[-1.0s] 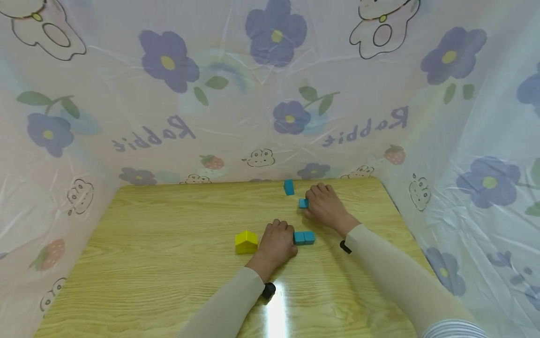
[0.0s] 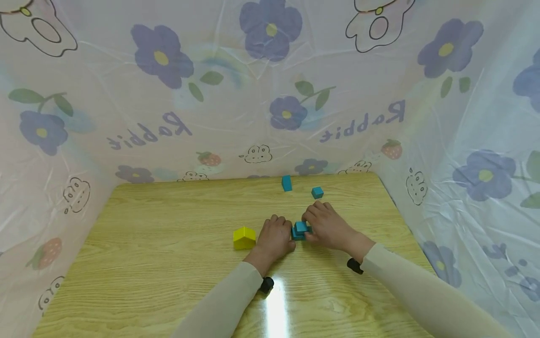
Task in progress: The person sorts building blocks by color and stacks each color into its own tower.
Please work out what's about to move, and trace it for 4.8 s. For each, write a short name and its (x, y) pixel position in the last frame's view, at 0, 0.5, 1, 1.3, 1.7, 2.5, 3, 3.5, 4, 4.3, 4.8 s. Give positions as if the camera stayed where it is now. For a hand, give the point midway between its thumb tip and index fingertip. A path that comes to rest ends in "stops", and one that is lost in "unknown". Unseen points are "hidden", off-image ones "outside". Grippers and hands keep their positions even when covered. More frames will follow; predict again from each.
blue cube block: (317, 192) (317, 192) (317, 192) (317, 192) (317, 192) (317, 193) (318, 192) (322, 199) (321, 206) (320, 210) (317, 223)
right hand: (307, 228) (305, 230) (305, 230) (305, 230) (313, 214) (325, 192) (326, 194) (330, 201) (330, 207) (330, 211) (325, 224)

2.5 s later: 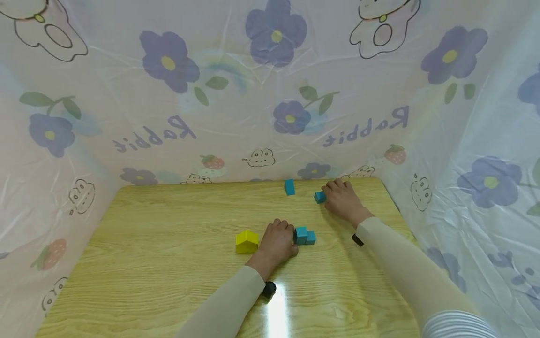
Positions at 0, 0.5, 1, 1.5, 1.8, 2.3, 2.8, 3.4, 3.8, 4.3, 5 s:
blue cube block: (320, 197) (321, 196) (325, 203) (324, 210) (323, 214) (320, 227) (314, 232) stops
right hand: (328, 196) (329, 198) (333, 205) (333, 211) (333, 216) (328, 229) (321, 233) (320, 233) (319, 233) (316, 212) (296, 185)

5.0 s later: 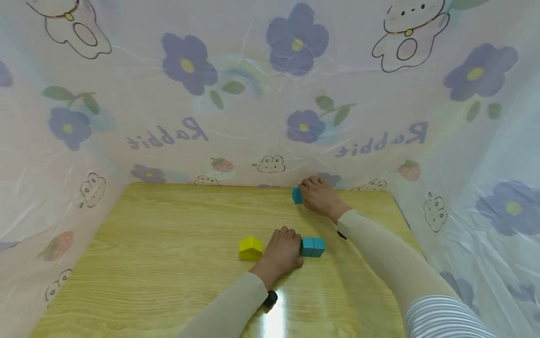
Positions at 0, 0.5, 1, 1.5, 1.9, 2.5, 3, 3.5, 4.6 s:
blue triangular block: (297, 195) (299, 200) (313, 213) (315, 216) (319, 214) (317, 233) (314, 240) stops
right hand: (305, 193) (305, 196) (324, 213) (321, 216) (326, 215) (326, 234) (323, 241) stops

